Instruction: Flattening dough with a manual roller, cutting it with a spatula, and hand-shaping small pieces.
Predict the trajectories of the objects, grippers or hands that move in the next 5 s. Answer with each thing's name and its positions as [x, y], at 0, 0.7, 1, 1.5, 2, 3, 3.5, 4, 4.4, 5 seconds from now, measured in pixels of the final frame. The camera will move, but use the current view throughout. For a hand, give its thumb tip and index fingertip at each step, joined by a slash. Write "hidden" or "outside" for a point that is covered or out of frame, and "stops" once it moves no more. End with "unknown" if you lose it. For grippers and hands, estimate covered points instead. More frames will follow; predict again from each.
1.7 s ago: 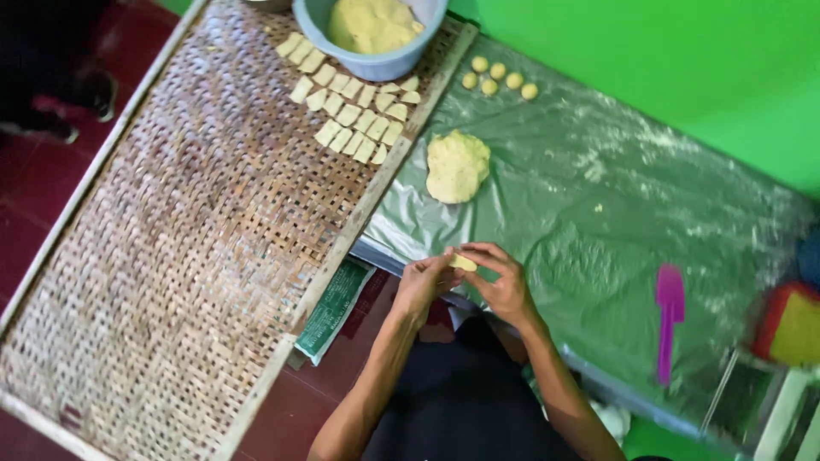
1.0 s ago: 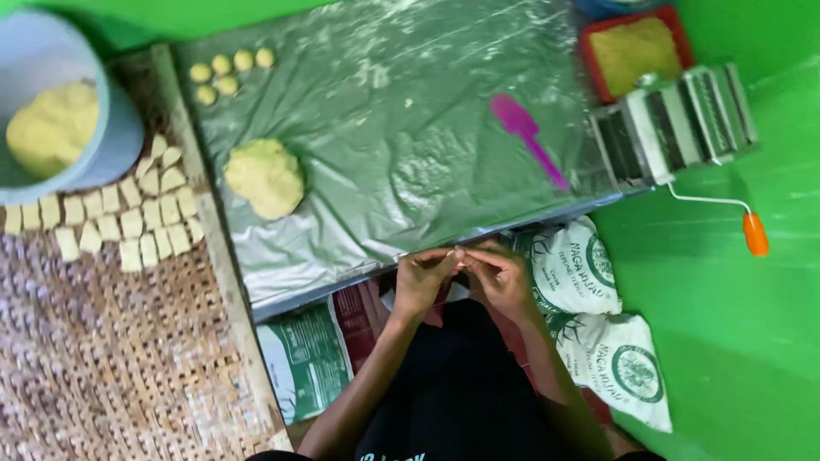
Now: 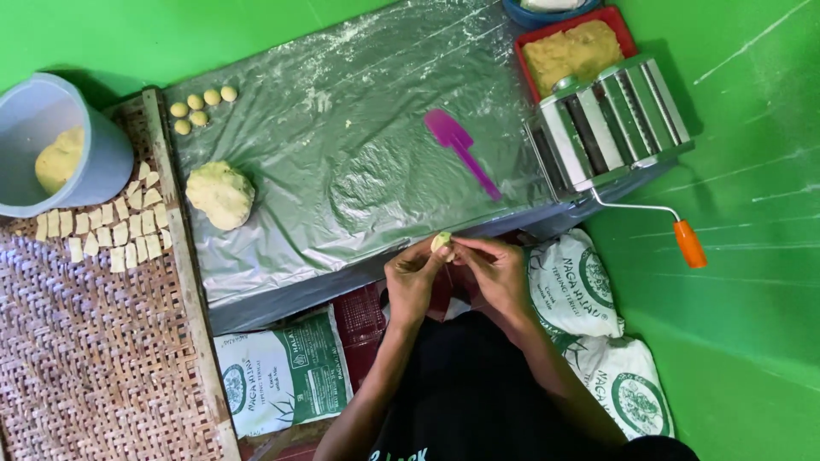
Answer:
small pale yellow dough piece: [442, 243] [451, 253] [448, 255] [449, 250] [457, 255] [465, 266] [474, 259] [464, 261] [460, 257] [457, 257]
left hand: [453, 250]/[445, 237] [458, 255]/[456, 241] [448, 252]/[448, 244] [458, 252]/[458, 245] [475, 253]/[479, 262] [451, 245]/[469, 274] [451, 248]/[462, 265] [451, 250]/[457, 261] [449, 241]/[465, 266] [453, 251]/[455, 250]
right hand: [455, 250]/[453, 241] [451, 244]/[440, 236] [455, 247]/[438, 232] [458, 258]/[439, 240] [460, 258]/[444, 244] [454, 276]/[440, 247] [462, 263]/[455, 252] [467, 274]/[441, 236] [450, 266]/[453, 247] [447, 278]/[445, 234]

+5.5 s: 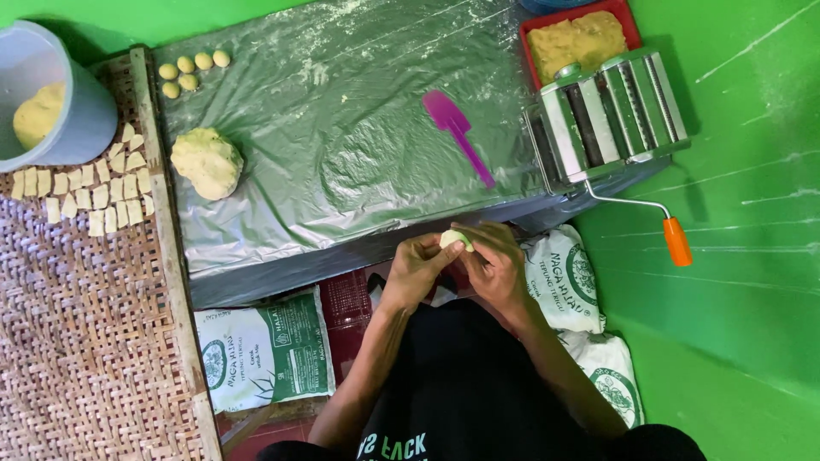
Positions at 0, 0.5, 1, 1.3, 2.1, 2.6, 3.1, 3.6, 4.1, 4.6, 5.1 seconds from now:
small pale yellow dough piece: [455, 239] [458, 244] [457, 250] [454, 249] [494, 213] [519, 174] [545, 173] [551, 130] [549, 125] [576, 94] [571, 84]
left hand: [463, 244]/[461, 243] [461, 238]/[464, 244] [462, 249]/[465, 248] [458, 244]/[463, 243] [494, 215]/[491, 225] [531, 201]/[519, 199] [530, 177]/[526, 178] [540, 137]/[534, 139] [533, 126]/[529, 125] [555, 110]/[564, 76] [560, 110]/[571, 85]
right hand: [457, 242]/[451, 232] [450, 245]/[441, 213] [444, 251]/[434, 230] [442, 269]/[436, 226] [485, 219]/[482, 188] [520, 168]/[514, 147] [534, 159]/[534, 138] [548, 133]/[553, 117] [541, 122]/[547, 113] [563, 100]/[573, 94] [570, 84]/[592, 79]

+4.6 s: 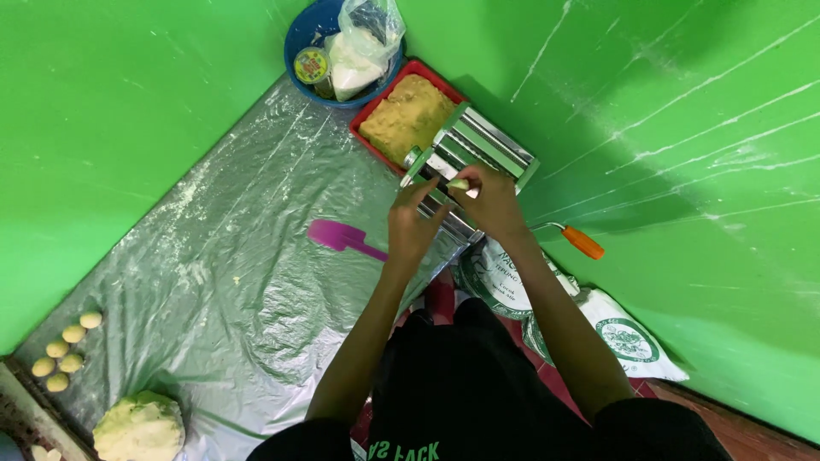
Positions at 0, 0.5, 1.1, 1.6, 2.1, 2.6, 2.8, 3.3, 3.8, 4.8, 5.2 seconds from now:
small pale yellow dough piece: [459, 184] [449, 182] [447, 198] [449, 209] [447, 211] [446, 207] [449, 208] [427, 202] [427, 202] [424, 207] [421, 206]
pasta roller crank with orange handle: [582, 241] [582, 241] [558, 248] [510, 279] [486, 325] [537, 301] [567, 274] [539, 257] [495, 270] [535, 289] [548, 244]
left hand: [451, 207]/[438, 179] [454, 192]/[449, 172] [459, 206]/[449, 189] [461, 212]/[446, 200] [461, 206]/[443, 202] [457, 206]/[444, 200] [462, 205]/[444, 198] [416, 221]/[432, 214] [417, 215]/[431, 210] [413, 229]/[408, 225] [407, 228]/[403, 226]
right hand: [451, 192]/[456, 183] [449, 191]/[463, 174] [547, 244]/[554, 237] [507, 276]/[516, 281] [472, 327]/[488, 342] [526, 305]/[543, 325] [546, 278]/[565, 289] [523, 253]/[539, 263] [483, 270]/[496, 282] [517, 297]/[541, 311] [528, 249]/[549, 259]

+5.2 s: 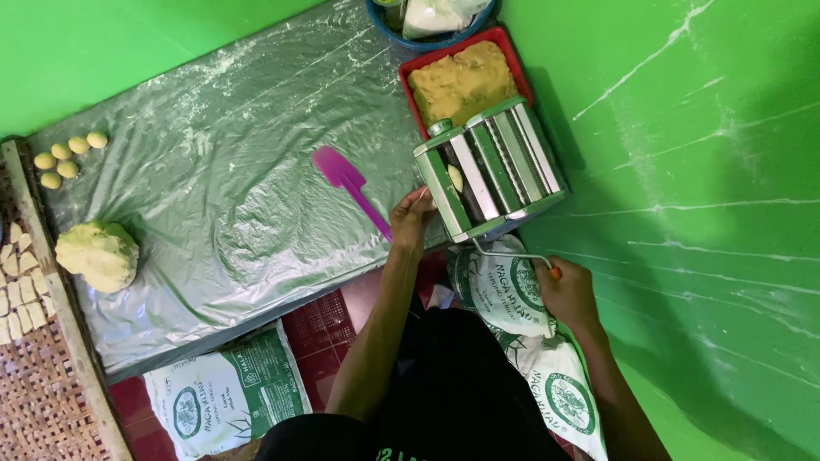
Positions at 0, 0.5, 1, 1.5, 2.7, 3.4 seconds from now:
small pale yellow dough piece: [454, 179] [436, 193] [432, 197] [434, 205] [437, 209] [432, 215]
pasta roller crank with orange handle: [556, 273] [496, 269] [457, 293] [493, 311] [475, 283] [557, 292]
left hand: [430, 193]/[427, 190] [434, 189]/[430, 185] [429, 196]/[425, 190] [424, 201]/[423, 195] [418, 207]/[415, 203] [412, 218]/[405, 208]
right hand: [535, 268]/[549, 287] [488, 265]/[489, 280] [442, 292]/[454, 307] [472, 309]/[484, 327] [463, 282]/[473, 305] [535, 291]/[540, 301]

